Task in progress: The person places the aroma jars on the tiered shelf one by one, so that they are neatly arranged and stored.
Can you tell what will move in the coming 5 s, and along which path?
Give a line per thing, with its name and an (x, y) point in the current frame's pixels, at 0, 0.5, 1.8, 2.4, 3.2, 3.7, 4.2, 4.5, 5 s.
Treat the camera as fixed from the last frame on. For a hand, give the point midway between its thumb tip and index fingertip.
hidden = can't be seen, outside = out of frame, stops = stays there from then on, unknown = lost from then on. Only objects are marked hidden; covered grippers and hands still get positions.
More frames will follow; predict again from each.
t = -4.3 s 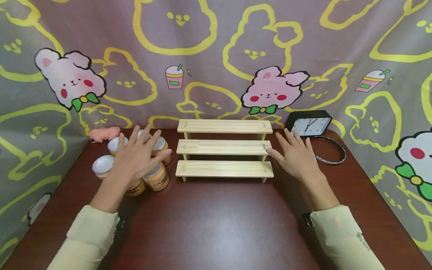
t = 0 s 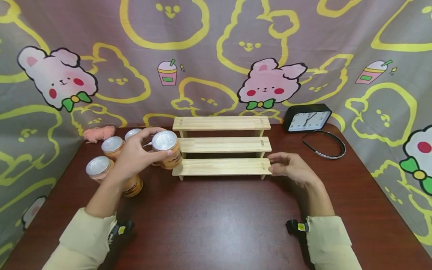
orange aroma jar with silver lid: (167, 150) (180, 145) (215, 121) (230, 111) (240, 106) (246, 107) (249, 108) (250, 108) (253, 108)
left hand: (169, 142) (182, 135) (221, 113) (237, 104) (247, 96) (251, 97) (254, 97) (255, 97) (259, 97)

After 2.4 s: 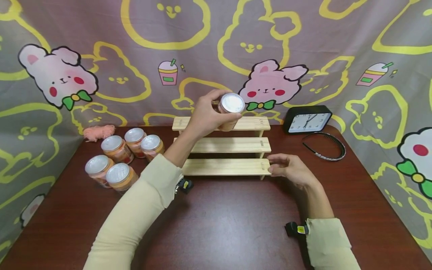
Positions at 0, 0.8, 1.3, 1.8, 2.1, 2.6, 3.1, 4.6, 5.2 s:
orange aroma jar with silver lid: (229, 112) (240, 107) (246, 108) (250, 108) stops
left hand: (237, 104) (247, 97) (251, 98) (254, 97) (256, 98) (260, 97) (258, 96) (221, 92) (202, 93)

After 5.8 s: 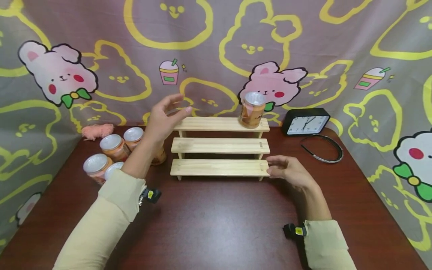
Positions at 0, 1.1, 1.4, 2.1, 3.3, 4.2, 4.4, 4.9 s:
orange aroma jar with silver lid: (157, 155) (157, 155) (157, 155) (153, 150) (156, 148) (155, 131) (155, 129) (156, 121)
left hand: (187, 102) (161, 123) (156, 131) (152, 139) (154, 141) (151, 120) (151, 118) (152, 108)

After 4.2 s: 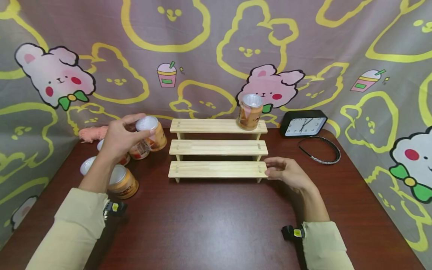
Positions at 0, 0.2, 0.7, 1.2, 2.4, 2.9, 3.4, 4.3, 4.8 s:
orange aroma jar with silver lid: (152, 133) (152, 131) (153, 124) (158, 114) (183, 111) (186, 112) stops
left hand: (149, 122) (149, 120) (150, 110) (155, 101) (182, 99) (187, 100) (189, 100) (189, 97) (180, 97)

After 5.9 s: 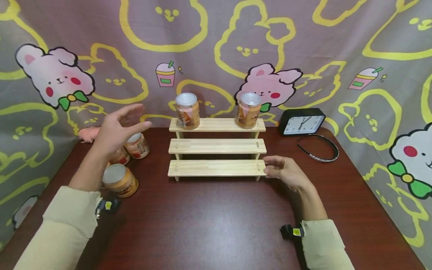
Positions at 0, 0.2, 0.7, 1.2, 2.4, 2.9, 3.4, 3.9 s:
orange aroma jar with silver lid: (121, 181) (121, 181) (121, 181) (121, 181) (133, 171) (141, 166) (144, 165) (147, 157)
left hand: (145, 113) (137, 116) (129, 134) (128, 161) (138, 164) (147, 158) (148, 158) (149, 149)

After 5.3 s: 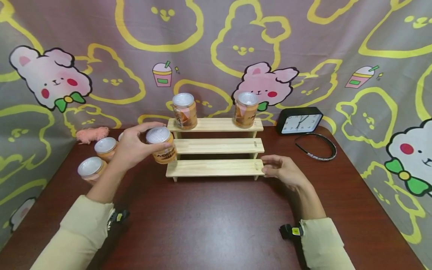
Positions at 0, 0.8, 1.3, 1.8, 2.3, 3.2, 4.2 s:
orange aroma jar with silver lid: (162, 146) (195, 142) (208, 139) (218, 136) (228, 135) (237, 135) (245, 136)
left hand: (167, 134) (202, 135) (215, 131) (226, 127) (235, 127) (246, 127) (254, 129)

